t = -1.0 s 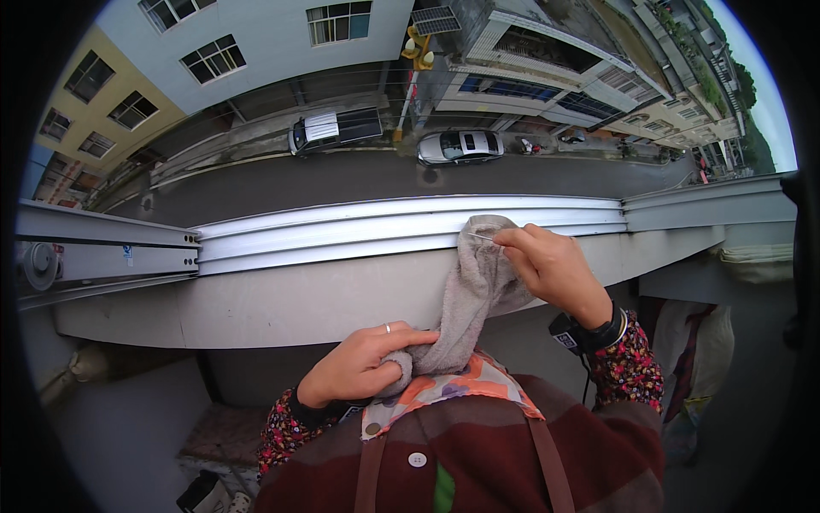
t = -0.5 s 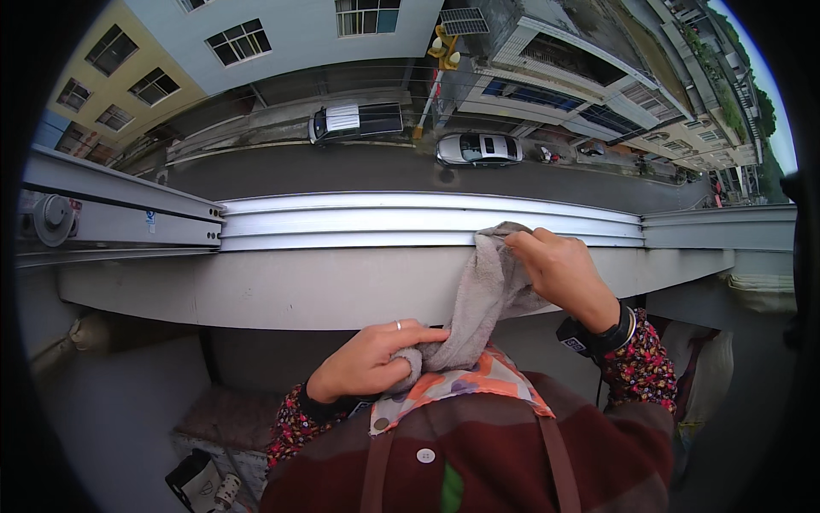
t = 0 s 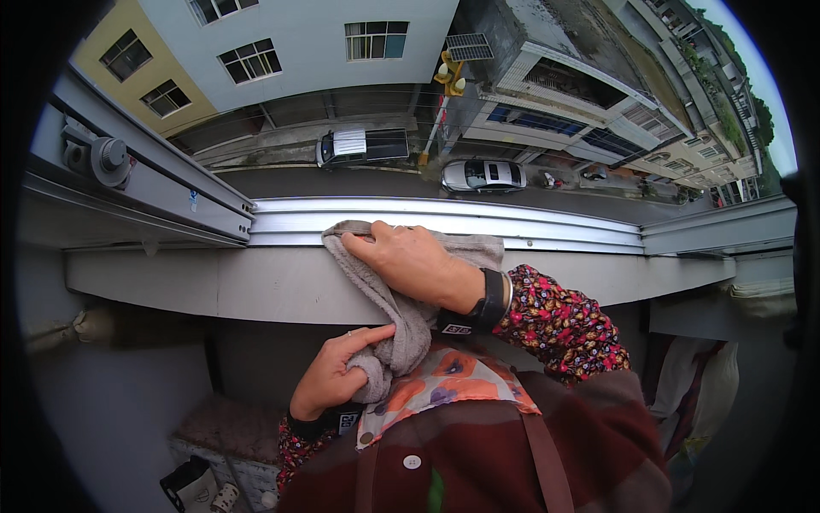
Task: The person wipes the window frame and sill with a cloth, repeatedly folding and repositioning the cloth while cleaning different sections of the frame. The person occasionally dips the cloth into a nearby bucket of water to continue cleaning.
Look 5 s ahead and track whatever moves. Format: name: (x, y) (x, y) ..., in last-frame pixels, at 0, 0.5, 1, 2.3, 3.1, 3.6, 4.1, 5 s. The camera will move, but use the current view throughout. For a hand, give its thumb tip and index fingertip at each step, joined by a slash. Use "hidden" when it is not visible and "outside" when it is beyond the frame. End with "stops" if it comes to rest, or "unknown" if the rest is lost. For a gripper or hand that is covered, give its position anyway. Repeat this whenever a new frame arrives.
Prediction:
gray cloth: (400, 314) (420, 297) (548, 275) (528, 310) (419, 326) (493, 312) (516, 294) (593, 291)
small orange-handled screwdriver: (547, 243) (574, 240) (596, 238) (504, 200) (497, 216) (493, 227) (505, 230) (643, 245)
left hand: (359, 369)/(391, 326) (390, 352)/(426, 314) (529, 343)/(562, 314) (465, 371)/(509, 321) (399, 391)/(409, 331) (442, 380)/(482, 352) (502, 342)/(535, 318) (531, 341)/(554, 324)
right hand: (374, 257)/(349, 237) (409, 240)/(396, 224) (603, 253)/(596, 235) (517, 215)/(507, 205) (343, 209)/(335, 205) (489, 245)/(487, 217) (510, 236)/(515, 235) (631, 251)/(637, 249)

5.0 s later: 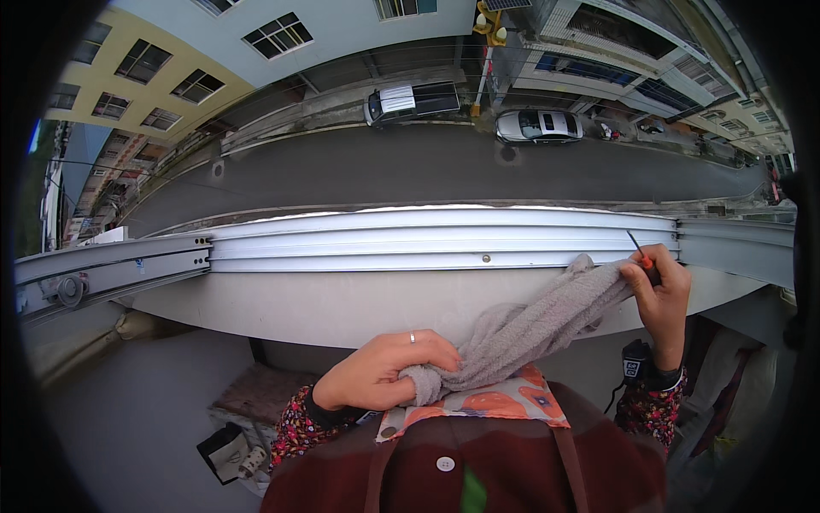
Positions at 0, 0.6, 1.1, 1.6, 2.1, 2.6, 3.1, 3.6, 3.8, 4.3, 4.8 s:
gray cloth: (532, 327) (486, 308) (465, 306) (418, 305) (334, 308) (275, 303) (252, 288) (254, 293) (253, 286) (296, 294) (392, 340)
small orange-handled screwdriver: (643, 256) (524, 280) (504, 269) (433, 266) (319, 266) (238, 257) (210, 237) (212, 234) (231, 239) (284, 253) hidden
left hand: (418, 380)/(455, 365) (382, 371)/(404, 358) (354, 374)/(388, 357) (337, 384)/(363, 363) (305, 395)/(316, 369) (276, 375)/(278, 347) (243, 340)/(240, 319) (246, 346)/(248, 325) (241, 337)/(243, 312) (284, 377)/(300, 358) (334, 387)/(365, 374)
right hand: (621, 265)/(634, 261) (555, 292)/(538, 279) (534, 278)/(512, 266) (478, 266)/(441, 259) (356, 266)/(338, 255) (267, 258)/(259, 249) (239, 239)/(230, 233) (243, 245)/(234, 239) (234, 237)/(227, 231) (306, 251)/(301, 248) (478, 299)/(471, 294)

